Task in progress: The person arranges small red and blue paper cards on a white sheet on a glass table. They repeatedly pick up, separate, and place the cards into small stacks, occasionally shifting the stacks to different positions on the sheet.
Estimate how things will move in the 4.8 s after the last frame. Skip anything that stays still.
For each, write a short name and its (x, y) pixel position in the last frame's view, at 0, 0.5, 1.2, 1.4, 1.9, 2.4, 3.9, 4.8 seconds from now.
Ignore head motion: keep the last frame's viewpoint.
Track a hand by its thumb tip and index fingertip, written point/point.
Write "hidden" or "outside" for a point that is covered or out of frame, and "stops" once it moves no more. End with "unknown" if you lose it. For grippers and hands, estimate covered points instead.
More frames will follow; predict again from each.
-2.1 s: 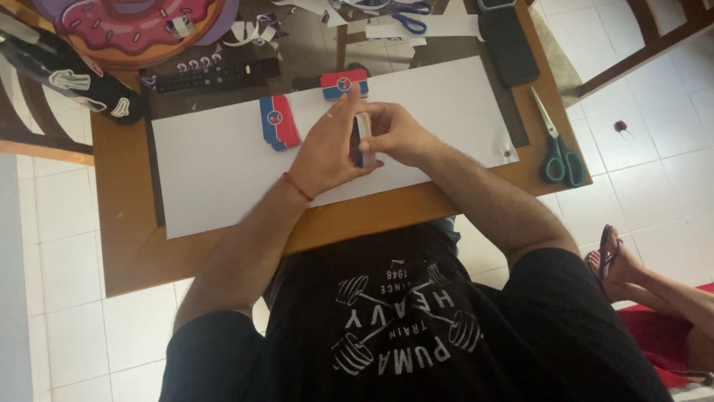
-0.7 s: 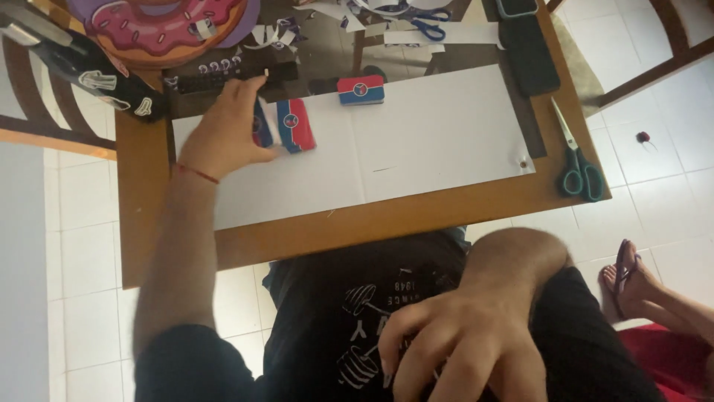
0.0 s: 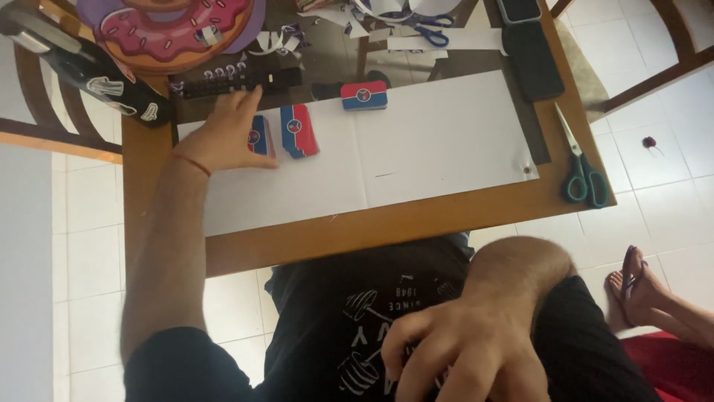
thick stack of red and blue cards: (364, 96) (367, 100) (374, 94) (370, 103) (380, 109) (391, 115) (408, 95) (411, 91)
left hand: (280, 169)/(260, 90) (361, 120)/(365, 79) (354, 107)/(368, 92) (353, 129)/(362, 88) (375, 111)/(386, 97) (399, 137)/(395, 64) (363, 111)/(365, 104) (373, 138)/(372, 125)
right hand: outside (487, 359)/(478, 372) (387, 107)/(372, 70) (386, 112)/(372, 86) (378, 119)/(378, 107) (381, 119)/(373, 114) (395, 102)/(400, 72) (399, 94)/(401, 73)

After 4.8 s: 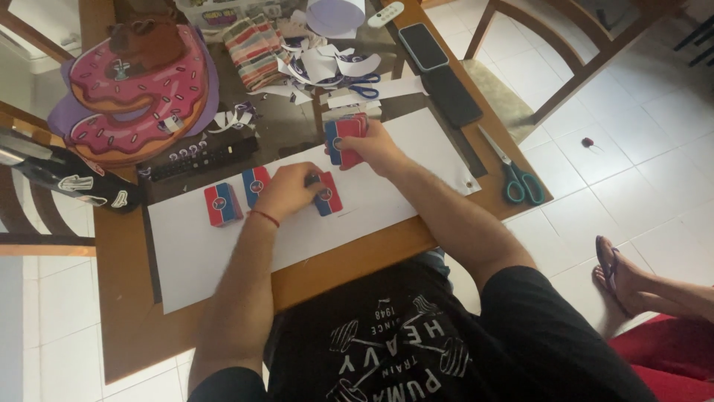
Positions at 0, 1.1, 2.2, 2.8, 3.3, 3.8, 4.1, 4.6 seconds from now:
thick stack of red and blue cards: (346, 141) (338, 156) (339, 152) (345, 142) (343, 146) (338, 151) (340, 152) (345, 142)
red and blue paper card: hidden (308, 158) (322, 194) hidden hidden hidden hidden hidden
red and blue paper card: hidden hidden (327, 155) (321, 180) (324, 192) (324, 192) hidden hidden
red and blue paper card: hidden hidden hidden hidden hidden hidden (314, 160) (324, 193)
left hand: (323, 185)/(322, 175) (307, 156)/(300, 141) (307, 151)/(303, 144) (318, 174)/(315, 162) (321, 186)/(315, 174) (323, 153)/(309, 142) (315, 156)/(308, 145) (328, 192)/(317, 177)
right hand: (337, 145)/(336, 128) (320, 173)/(323, 159) (331, 162)/(329, 145) (337, 145)/(336, 132) (336, 153)/(336, 133) (322, 167)/(326, 150) (322, 164)/(325, 153) (337, 146)/(334, 134)

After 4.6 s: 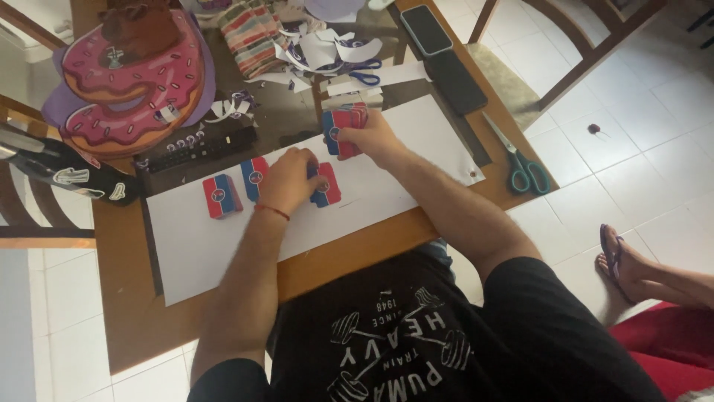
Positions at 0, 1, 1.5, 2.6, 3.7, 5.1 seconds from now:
red and blue paper card: hidden (316, 152) (323, 186) (324, 187) hidden hidden
left hand: (327, 183)/(316, 167) (312, 147)/(309, 133) (323, 185)/(316, 168) (317, 159)/(313, 140) (321, 141)/(308, 130) (325, 173)/(324, 156)
right hand: (336, 135)/(333, 122) (325, 132)/(329, 123) (340, 129)/(337, 113) (327, 132)/(331, 124) (318, 150)/(324, 134) (328, 133)/(328, 123)

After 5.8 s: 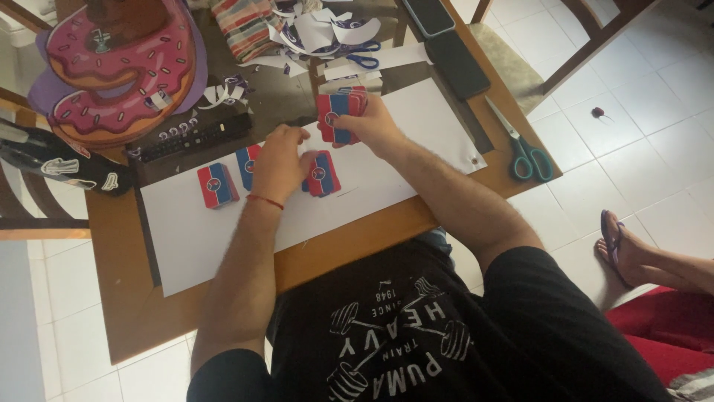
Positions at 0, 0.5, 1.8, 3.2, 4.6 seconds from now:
left hand: (314, 154)/(307, 140) (320, 133)/(307, 117) (303, 124)/(302, 119) (318, 159)/(313, 147) (307, 128)/(304, 123)
right hand: (335, 120)/(333, 104) (317, 140)/(320, 126) (325, 125)/(332, 108) (335, 118)/(334, 98) (328, 124)/(331, 101)

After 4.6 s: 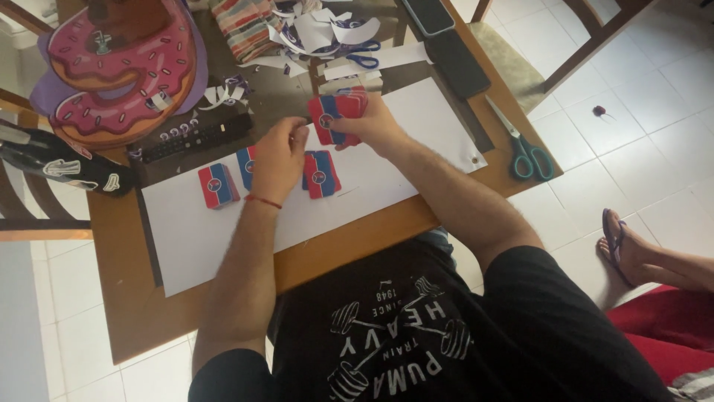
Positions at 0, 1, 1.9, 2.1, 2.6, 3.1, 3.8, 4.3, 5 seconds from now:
thick stack of red and blue cards: (343, 117) (351, 105) (343, 125) (347, 111) (345, 112) (336, 128) (350, 107) (344, 113) (344, 116)
left hand: (306, 128)/(303, 123) (314, 162)/(313, 148) (310, 133)/(307, 120) (309, 138)/(304, 123) (322, 170)/(318, 149) (320, 131)/(305, 114) (315, 152)/(310, 132) (301, 124)/(292, 117) (299, 129)/(294, 110)
right hand: (327, 123)/(330, 100) (339, 110)/(342, 88) (321, 129)/(326, 120) (334, 115)/(332, 102) (335, 117)/(335, 101) (313, 146)/(319, 130) (334, 112)/(332, 96) (338, 118)/(337, 99) (325, 112)/(325, 105)

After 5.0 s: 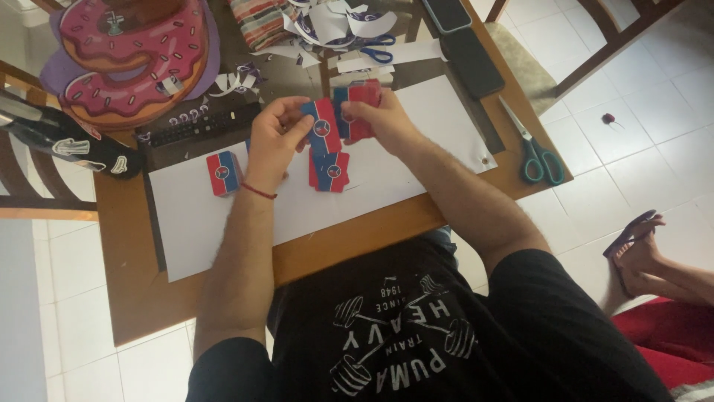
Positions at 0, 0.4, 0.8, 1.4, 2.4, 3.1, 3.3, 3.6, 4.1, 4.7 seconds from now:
left hand: (313, 121)/(309, 101) (310, 112)/(291, 100) (325, 117)/(313, 103) (320, 125)/(310, 99) (307, 113)/(298, 97) (326, 119)/(312, 101) (322, 120)/(315, 102) (311, 116)/(303, 98) stops
right hand: (340, 105)/(340, 97) (345, 108)/(344, 91) (332, 127)/(334, 109) (348, 106)/(346, 91) (347, 102)/(347, 91) (334, 124)/(337, 106) (330, 125)/(333, 115) (348, 99)/(347, 87) (344, 112)/(346, 96) (348, 107)/(343, 93)

